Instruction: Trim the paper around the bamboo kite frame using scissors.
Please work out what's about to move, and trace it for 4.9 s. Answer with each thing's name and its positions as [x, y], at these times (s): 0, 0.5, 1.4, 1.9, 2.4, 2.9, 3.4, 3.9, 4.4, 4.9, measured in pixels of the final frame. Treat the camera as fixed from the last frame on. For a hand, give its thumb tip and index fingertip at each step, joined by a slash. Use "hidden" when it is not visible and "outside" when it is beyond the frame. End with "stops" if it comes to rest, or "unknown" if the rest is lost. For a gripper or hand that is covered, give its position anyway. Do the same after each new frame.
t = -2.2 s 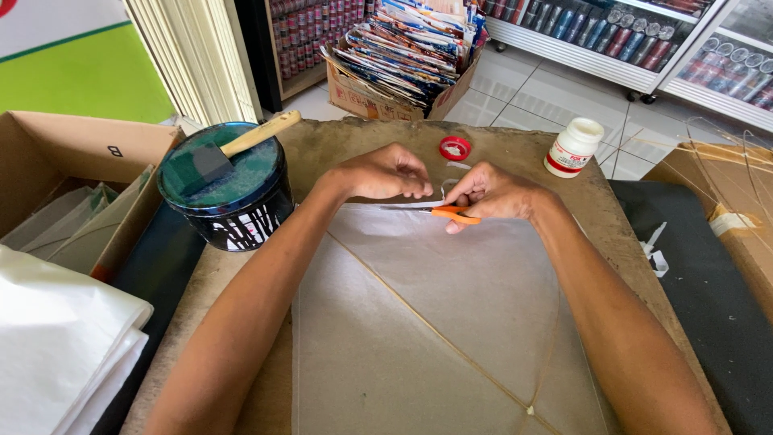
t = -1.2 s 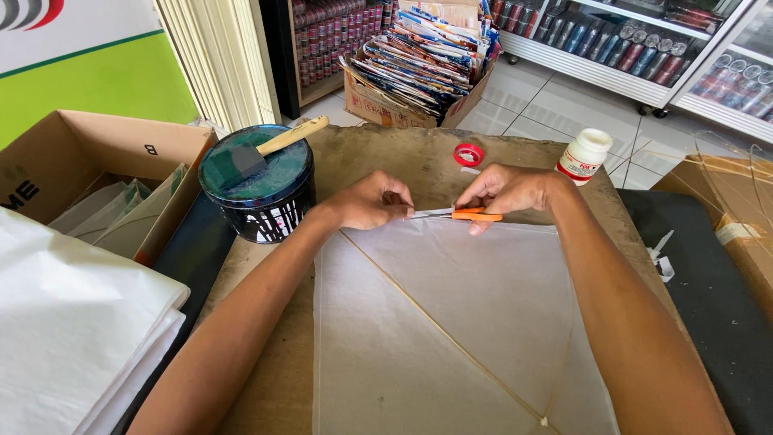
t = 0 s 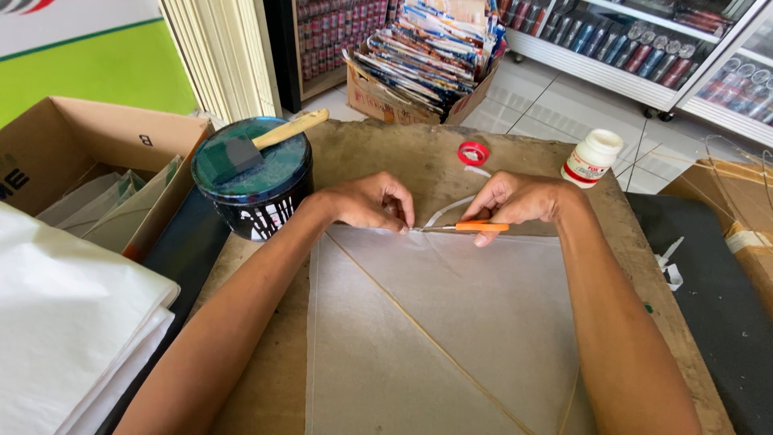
white paper kite with bamboo frame: [443, 350] [436, 336] [441, 346] stops
left hand: [406, 235]/[414, 228] [414, 234]/[412, 233] [417, 220]/[417, 227] [416, 218]/[417, 225] [417, 217]/[417, 224] [434, 217]/[431, 221] [437, 217]/[434, 223] [439, 214]/[438, 221] stops

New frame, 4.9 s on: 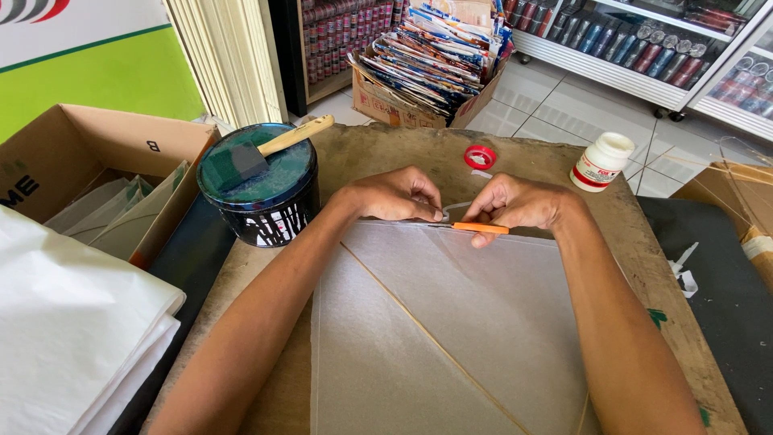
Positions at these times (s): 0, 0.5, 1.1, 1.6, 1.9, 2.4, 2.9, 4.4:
orange-handled scissors: [463, 226] [461, 226] [457, 226] [454, 225] [454, 225] [451, 225] [446, 225] [515, 165]
white paper kite with bamboo frame: [447, 350] [447, 349] [447, 348] [447, 347] [447, 347] [448, 347] [449, 348] [472, 386]
thin white paper strip: [454, 207] [452, 206] [452, 206] [451, 206] [451, 206] [450, 207] hidden [466, 178]
left hand: [442, 215]/[443, 222] [443, 215]/[443, 221] [445, 214]/[446, 220] [445, 215]/[445, 221] [445, 214]/[448, 220] [444, 213]/[450, 217] [446, 213]/[451, 216] [437, 177]/[450, 172]
right hand: [472, 252]/[454, 232] [470, 251]/[454, 231] [467, 254]/[449, 233] [463, 250]/[446, 230] [463, 252]/[446, 231] [459, 252]/[444, 231] [452, 252]/[439, 231] [512, 194]/[518, 176]

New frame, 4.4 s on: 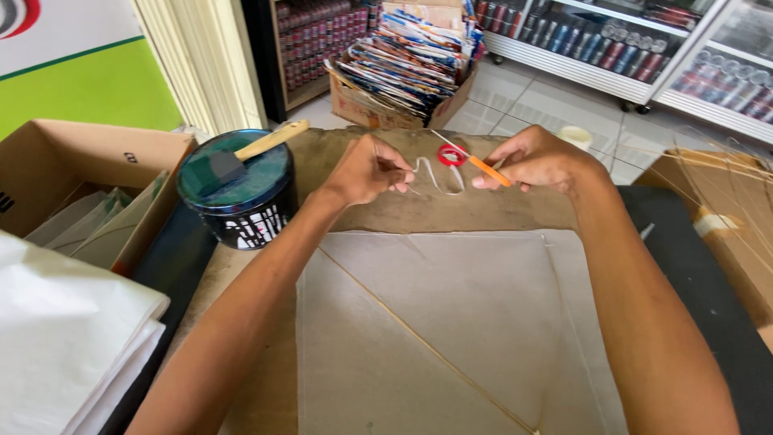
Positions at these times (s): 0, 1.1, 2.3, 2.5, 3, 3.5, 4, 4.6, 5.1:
orange-handled scissors: [476, 162] [666, 233] [649, 244] [647, 247] [648, 253] [613, 262] [541, 215] [509, 228] [521, 233]
white paper kite with bamboo frame: [441, 356] [441, 356] [464, 389] [463, 390] [463, 387] [471, 372] [492, 389] [435, 393] [428, 392]
thin white paper strip: [431, 176] [655, 273] hidden hidden hidden hidden hidden [734, 298] [734, 298]
left hand: [404, 177]/[416, 172] [623, 201]/[628, 193] [556, 250]/[585, 257] [567, 267]/[584, 265] [557, 252]/[562, 247] [539, 232]/[542, 226] [478, 214]/[480, 210] [361, 231]/[352, 229] [401, 239]/[394, 239]
right hand: [474, 190]/[480, 172] [655, 257]/[663, 230] [652, 274]/[657, 245] [652, 277]/[657, 246] [646, 281]/[651, 251] [595, 294]/[603, 265] [540, 250]/[541, 214] [512, 259]/[500, 225] [528, 260]/[514, 227]

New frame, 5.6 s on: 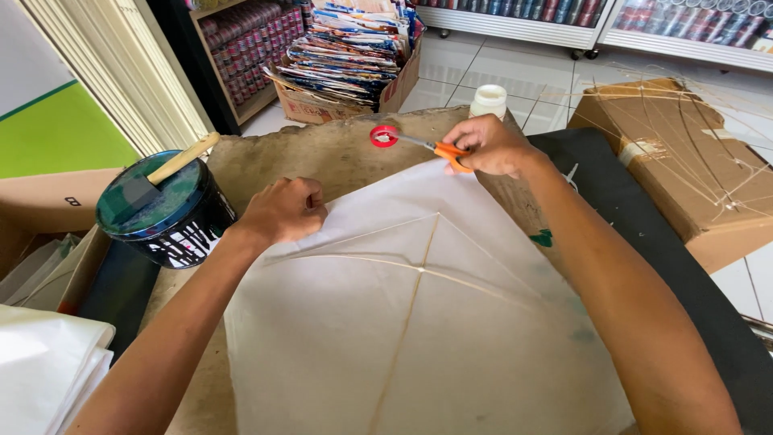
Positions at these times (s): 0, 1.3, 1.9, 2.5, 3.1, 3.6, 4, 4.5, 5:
orange-handled scissors: [442, 150] [446, 164] [408, 142] [479, 150] [472, 160] [460, 168] [456, 167] stops
white paper kite with bamboo frame: [405, 320] [395, 301] [408, 299] [397, 307] [394, 304] [401, 299] [396, 296] [390, 301] [386, 296]
left hand: [316, 214]/[312, 219] [336, 186]/[336, 184] [294, 215]/[287, 218] [401, 191]/[408, 178] [406, 189]/[411, 179] [409, 182]/[411, 180] [406, 178]/[408, 176] [401, 179]/[404, 178] [401, 177]/[400, 175]
right hand: [449, 173]/[442, 141] [444, 187]/[442, 158] [404, 166]/[409, 138] [467, 176]/[472, 158] [464, 188]/[466, 164] [454, 196]/[456, 168] stops

